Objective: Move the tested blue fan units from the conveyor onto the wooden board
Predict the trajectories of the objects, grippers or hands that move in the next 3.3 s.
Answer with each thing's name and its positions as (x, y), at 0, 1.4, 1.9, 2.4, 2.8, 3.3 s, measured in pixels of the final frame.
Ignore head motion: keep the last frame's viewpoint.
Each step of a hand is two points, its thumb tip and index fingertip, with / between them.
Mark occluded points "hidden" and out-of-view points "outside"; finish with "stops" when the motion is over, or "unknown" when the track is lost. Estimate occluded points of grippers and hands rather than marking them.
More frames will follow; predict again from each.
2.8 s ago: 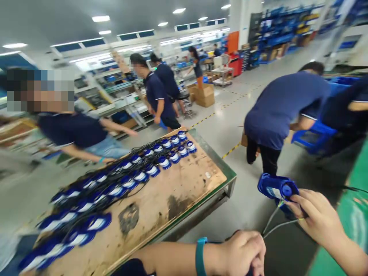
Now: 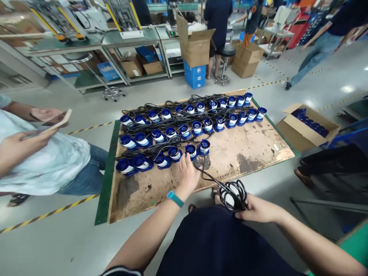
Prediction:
pair of blue fan units with black cords: (197, 150) (200, 141) (198, 144) stops
left hand: (199, 167)/(189, 154) (196, 145)/(190, 137) (205, 145)/(194, 139) (203, 150)/(193, 143) (200, 151)/(190, 144) (189, 150)/(182, 139)
right hand: (237, 218)/(241, 218) (214, 122)/(211, 122) (195, 133)/(195, 135) (197, 139)/(195, 137) (205, 152)/(200, 141) (218, 141)/(217, 142)

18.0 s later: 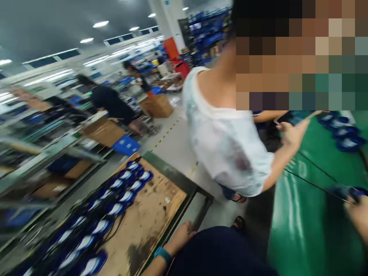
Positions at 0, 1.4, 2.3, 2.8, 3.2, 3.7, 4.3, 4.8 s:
pair of blue fan units with black cords: hidden (241, 275) (99, 247) (98, 247) (76, 260) (80, 260) (64, 262) (86, 246)
left hand: (197, 231)/(195, 229) outside/(222, 237) (114, 265)/(133, 262) (113, 262)/(130, 255) (101, 265)/(107, 263) (99, 267)/(96, 266) (62, 266)/(81, 267) (118, 231)/(105, 234)

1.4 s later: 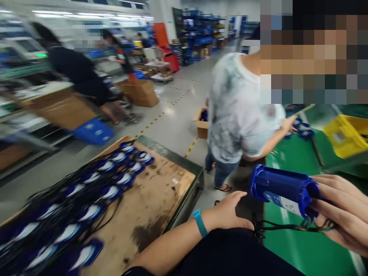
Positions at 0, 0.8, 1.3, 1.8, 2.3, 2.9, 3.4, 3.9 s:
pair of blue fan units with black cords: (284, 191) (103, 228) (99, 229) (84, 237) (95, 234) (74, 236) (90, 226) (107, 221)
left hand: (253, 231)/(245, 193) (142, 232)/(155, 232) (137, 231)/(148, 228) (123, 235)/(129, 234) (119, 239)/(119, 237) (74, 240)/(98, 241) (121, 212)/(101, 219) (116, 214)/(97, 224)
right hand: (312, 216)/(299, 205) (113, 227)/(116, 221) (114, 226)/(101, 227) (168, 202)/(174, 207) unknown

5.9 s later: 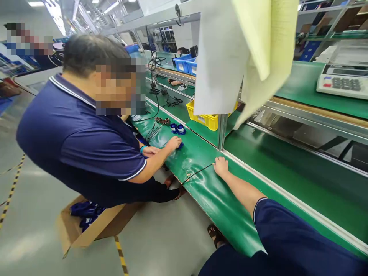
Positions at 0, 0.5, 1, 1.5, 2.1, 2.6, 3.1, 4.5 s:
pair of blue fan units with black cords: (217, 163) (222, 183) (219, 177) (213, 158) (208, 163) (159, 211) hidden hidden
right hand: (214, 165)/(215, 162) (219, 182)/(219, 181) (219, 176)/(219, 168) (216, 164)/(218, 157) (210, 166)/(212, 166) (170, 216)/(174, 207) unknown

